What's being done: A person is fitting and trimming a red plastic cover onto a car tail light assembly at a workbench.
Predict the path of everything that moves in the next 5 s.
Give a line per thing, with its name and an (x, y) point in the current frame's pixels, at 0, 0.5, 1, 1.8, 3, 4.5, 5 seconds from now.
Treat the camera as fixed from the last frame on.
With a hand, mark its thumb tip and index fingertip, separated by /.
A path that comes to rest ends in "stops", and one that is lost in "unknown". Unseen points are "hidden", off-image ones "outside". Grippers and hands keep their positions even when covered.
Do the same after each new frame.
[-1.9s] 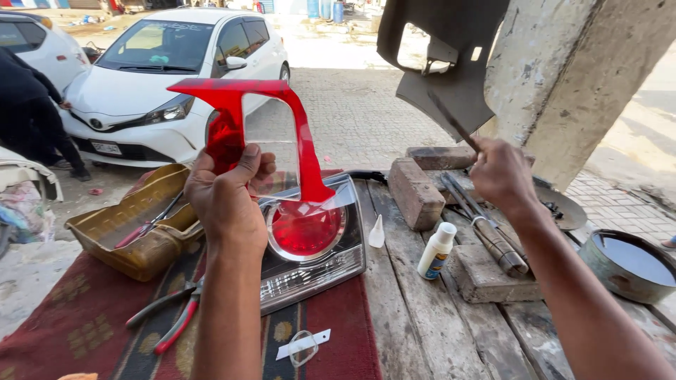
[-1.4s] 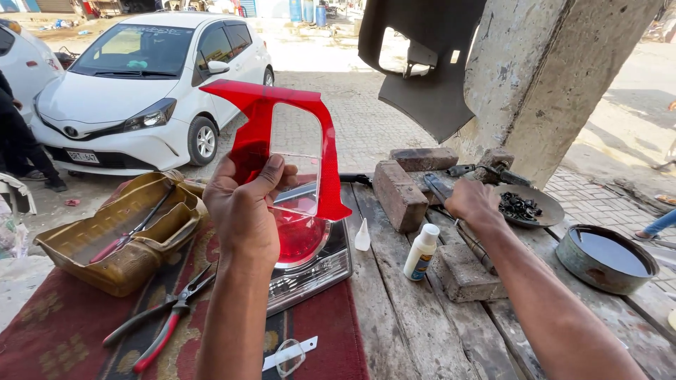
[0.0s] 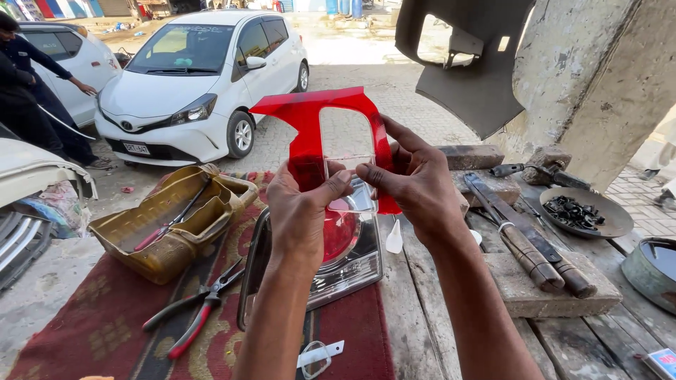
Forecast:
red and clear plastic tail light cover: (336, 150) (341, 147) (338, 150) (344, 147) (326, 171) (320, 185) (326, 181)
left hand: (349, 173)/(330, 153) (353, 168)/(328, 154) (350, 171)/(313, 156) (346, 162)/(334, 156) (329, 158)/(334, 160) (321, 190)/(318, 177) (322, 179)/(323, 170)
right hand: (356, 171)/(376, 117) (360, 173)/(373, 154) (355, 176)/(368, 160) (361, 168)/(370, 142) (349, 169)/(363, 131) (350, 158)/(345, 156) (361, 162)/(356, 159)

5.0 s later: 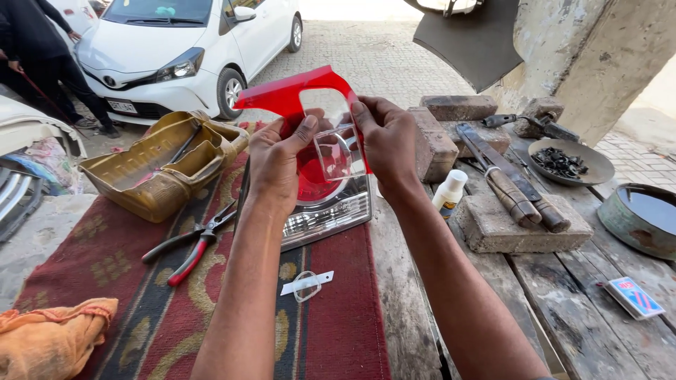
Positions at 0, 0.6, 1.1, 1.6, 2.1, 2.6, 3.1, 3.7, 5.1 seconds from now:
red and clear plastic tail light cover: (317, 122) (320, 123) (316, 125) (315, 128) (314, 131) (313, 131) (314, 129) (317, 125) (342, 123)
left hand: (313, 119)/(315, 112) (316, 118)/(315, 109) (309, 123)/(311, 113) (306, 122)/(311, 113) (306, 123)/(311, 115) (304, 123)/(310, 115) (305, 125)/(310, 115) (311, 120)/(316, 111) (326, 105)/(341, 108)
right hand: (353, 102)/(348, 101) (348, 110)/(349, 105) (344, 111)/(345, 106) (340, 114)/(343, 108) (342, 116)/(344, 109) (342, 115)/(344, 110) (343, 114)/(344, 108) (350, 111)/(349, 106) (385, 102)/(385, 96)

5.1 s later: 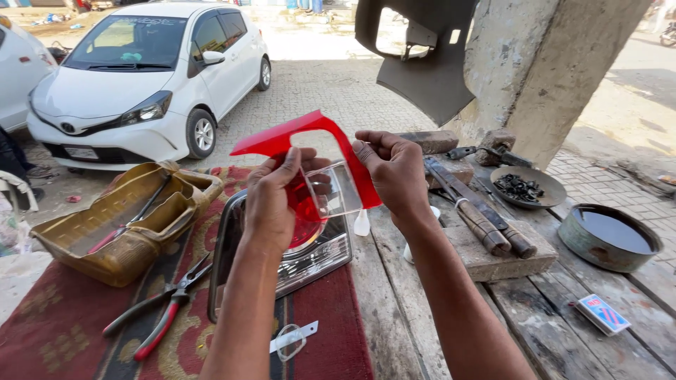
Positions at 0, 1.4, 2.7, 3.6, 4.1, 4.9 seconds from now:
red and clear plastic tail light cover: (315, 165) (311, 157) (266, 149) (260, 146) (255, 141) (255, 143)
flat dark metal blade: (467, 194) (417, 105) (302, 194) (299, 201) (305, 208) (306, 209)
left hand: (298, 150)/(312, 150) (293, 150)/(294, 137) (232, 142)/(239, 134) (229, 139)/(235, 134) (227, 138)/(236, 130) (221, 143)/(228, 136)
right hand: (354, 143)/(353, 137) (424, 123)/(430, 117) (328, 228)/(316, 215) (329, 233)/(316, 219) (339, 249)/(328, 223) (346, 253)/(333, 227)

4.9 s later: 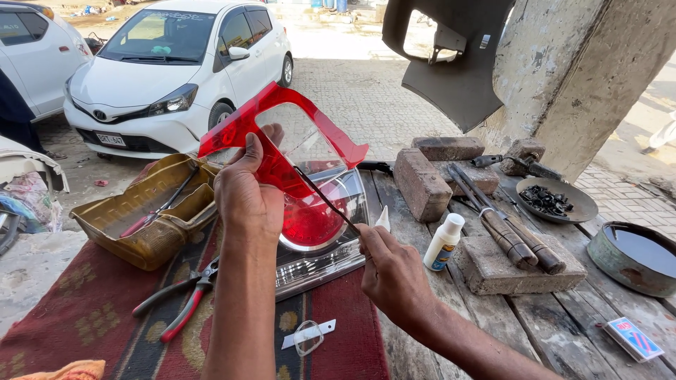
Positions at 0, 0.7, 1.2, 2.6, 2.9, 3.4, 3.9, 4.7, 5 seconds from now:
red and clear plastic tail light cover: (287, 137) (290, 139) (293, 141) (298, 143) (319, 145) (329, 149) (341, 163) (354, 160) (355, 163)
flat dark metal blade: (332, 206) (338, 210) (338, 213) (442, 146) (484, 167) (483, 192) (497, 195) stops
left hand: (256, 136)/(262, 129) (258, 136)/(264, 130) (263, 136)/(266, 133) (257, 137)/(263, 131) (282, 138)/(294, 132) (297, 140)/(301, 132) (325, 144)/(333, 141) (355, 167)/(347, 144) (364, 175)/(355, 154)
right hand: (368, 252)/(357, 225) (375, 260)/(362, 229) (374, 261)/(362, 231) (454, 187)/(443, 199) (485, 179)/(488, 187) (470, 173)/(481, 176) (364, 106)/(353, 128) (378, 122)/(366, 127) (381, 125)/(368, 130)

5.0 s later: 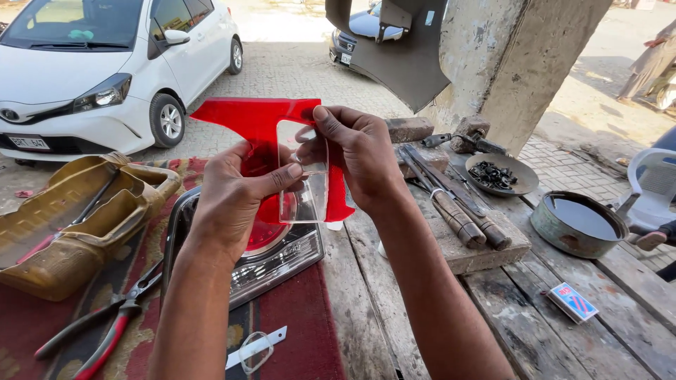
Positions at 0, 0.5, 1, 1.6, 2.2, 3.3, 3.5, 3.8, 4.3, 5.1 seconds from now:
red and clear plastic tail light cover: (293, 156) (295, 152) (290, 157) (283, 160) (280, 164) (287, 162) stops
left hand: (303, 169)/(292, 145) (310, 185)/(292, 149) (308, 188)/(292, 149) (294, 186)/(283, 150) (283, 164)/(278, 147) (292, 184)/(287, 159) (300, 184)/(294, 158) (305, 187)/(297, 162) (305, 191)/(298, 169) (279, 167)/(262, 143)
right hand: (316, 110)/(305, 117) (320, 105)/(309, 112) (322, 111)/(311, 117) (314, 112)/(304, 120) (307, 113)/(295, 117) (315, 112)/(303, 114) (316, 113)/(306, 114) (320, 109)/(308, 109) (327, 106)/(312, 110) (325, 117)/(322, 114)

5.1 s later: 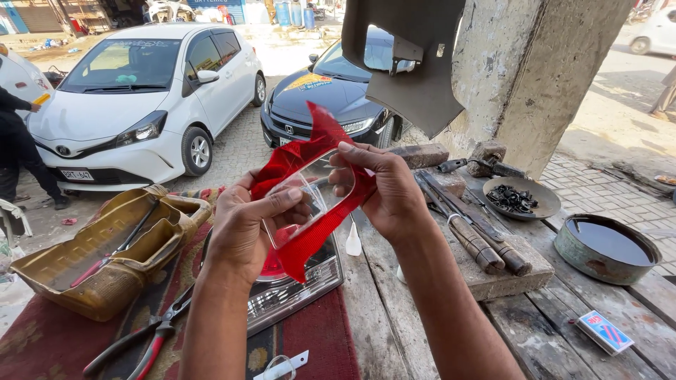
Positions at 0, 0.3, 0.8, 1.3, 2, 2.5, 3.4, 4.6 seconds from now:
red and clear plastic tail light cover: (308, 190) (308, 181) (306, 178) (305, 174) (311, 170) (318, 170) (304, 151) (316, 193)
flat dark metal blade: (459, 205) (459, 205) (459, 205) (459, 205) (459, 205) (459, 205) (459, 205) (434, 132)
left hand: (301, 196)/(286, 174) (301, 184)/(275, 171) (301, 182)/(272, 168) (297, 180)/(273, 165) (276, 178)/(286, 171) (282, 182)/(294, 172) (269, 180)/(264, 158) (288, 182)/(279, 169)
right hand: (342, 149)/(340, 146) (336, 143)/(336, 145) (319, 159)/(331, 147) (325, 152)/(336, 146) (348, 138)/(348, 137) (353, 141)/(355, 139) (355, 131)/(346, 145) (443, 153)/(436, 159)

